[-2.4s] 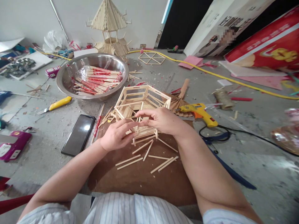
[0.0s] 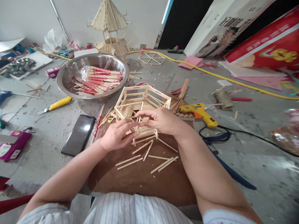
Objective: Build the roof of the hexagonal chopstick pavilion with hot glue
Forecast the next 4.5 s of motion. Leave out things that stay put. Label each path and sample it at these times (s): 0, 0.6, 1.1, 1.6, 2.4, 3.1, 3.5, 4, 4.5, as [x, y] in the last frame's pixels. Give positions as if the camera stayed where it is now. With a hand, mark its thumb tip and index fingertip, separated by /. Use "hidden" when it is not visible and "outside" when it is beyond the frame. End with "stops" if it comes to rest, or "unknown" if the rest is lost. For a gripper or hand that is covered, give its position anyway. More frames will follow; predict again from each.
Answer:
short wooden stick: [141, 112] [141, 112] [141, 112] [140, 112] [140, 111] [135, 97] stops
left hand: [135, 134]/[140, 125] [135, 134]/[140, 125] [139, 140]/[139, 125] [137, 139]/[138, 125] [137, 138]/[139, 125] [136, 138]/[139, 123] [137, 138]/[138, 121] [132, 140]/[130, 125] [132, 137]/[127, 126]
right hand: [138, 123]/[135, 118] [139, 122]/[135, 118] [139, 123]/[135, 118] [139, 123]/[134, 117] [139, 125]/[133, 114] [141, 118]/[137, 105] [156, 100]/[153, 97] [164, 103]/[158, 100] [162, 98]/[161, 95]

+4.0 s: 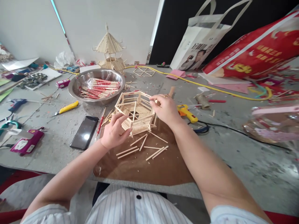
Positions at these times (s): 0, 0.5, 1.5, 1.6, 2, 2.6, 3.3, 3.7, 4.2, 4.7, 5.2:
short wooden stick: [138, 140] [138, 140] [138, 140] [138, 140] [138, 140] [137, 143] [146, 123] [140, 109] [140, 111] stops
left hand: [130, 130]/[128, 117] [130, 130]/[126, 122] [115, 116]/[115, 113] [115, 116]/[115, 113] [114, 123]/[116, 121] [130, 137]/[126, 139] [138, 127]/[131, 137] [139, 120]/[133, 127] [134, 120]/[132, 120] [135, 124]/[133, 118] [135, 125]/[133, 120]
right hand: [152, 102]/[149, 101] [153, 101]/[153, 98] [159, 121]/[158, 114] [159, 123]/[158, 115] [158, 133]/[158, 135] [142, 144]/[139, 144] [143, 129]/[143, 134] [144, 107]/[146, 114] [139, 107]/[140, 111] [138, 110]/[138, 115] [137, 111]/[139, 115]

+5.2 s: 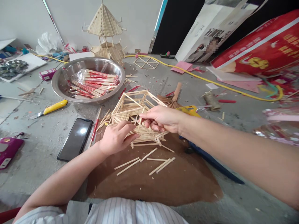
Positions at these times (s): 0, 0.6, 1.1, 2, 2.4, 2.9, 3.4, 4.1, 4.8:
short wooden stick: [141, 118] [141, 119] [141, 118] [147, 139] [139, 136] [126, 119] [123, 118] stops
yellow hot glue gun: [189, 111] [189, 111] [189, 111] [189, 111] [189, 111] [191, 111] [214, 107] [179, 136] [175, 136]
brown folding fan: [172, 100] [172, 100] [172, 100] [172, 100] [172, 100] [172, 100] [179, 107] stops
left hand: [137, 136]/[135, 129] [136, 136]/[135, 130] [137, 138]/[138, 130] [141, 146]/[141, 143] [142, 139]/[142, 140] [133, 122]/[128, 120] [125, 115]/[121, 119] [122, 112]/[119, 118] [123, 112]/[118, 117]
right hand: [139, 116]/[142, 123] [140, 117]/[142, 123] [139, 117]/[140, 124] [144, 146]/[143, 153] [206, 124]/[206, 122] [194, 113]/[195, 113] [202, 114]/[205, 115] [169, 146]/[167, 142] [166, 145]/[163, 141]

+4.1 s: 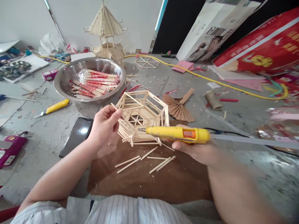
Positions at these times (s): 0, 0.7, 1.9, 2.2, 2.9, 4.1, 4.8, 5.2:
short wooden stick: [123, 116] [123, 117] [125, 117] [125, 117] [126, 117] [137, 107] [143, 105] [140, 117]
yellow hot glue gun: [178, 134] [175, 134] [178, 133] [176, 134] [175, 132] [195, 110] stops
left hand: [122, 110]/[119, 116] [123, 110]/[118, 116] [125, 112]/[122, 114] [126, 113]/[123, 114] [127, 112]/[126, 110] [138, 109]/[136, 108] [143, 113]/[141, 101] [137, 110]/[137, 105]
right hand: [169, 144]/[167, 140] [165, 143]/[163, 139] [167, 144]/[166, 139] [165, 144]/[161, 137] [166, 142]/[162, 136] unknown

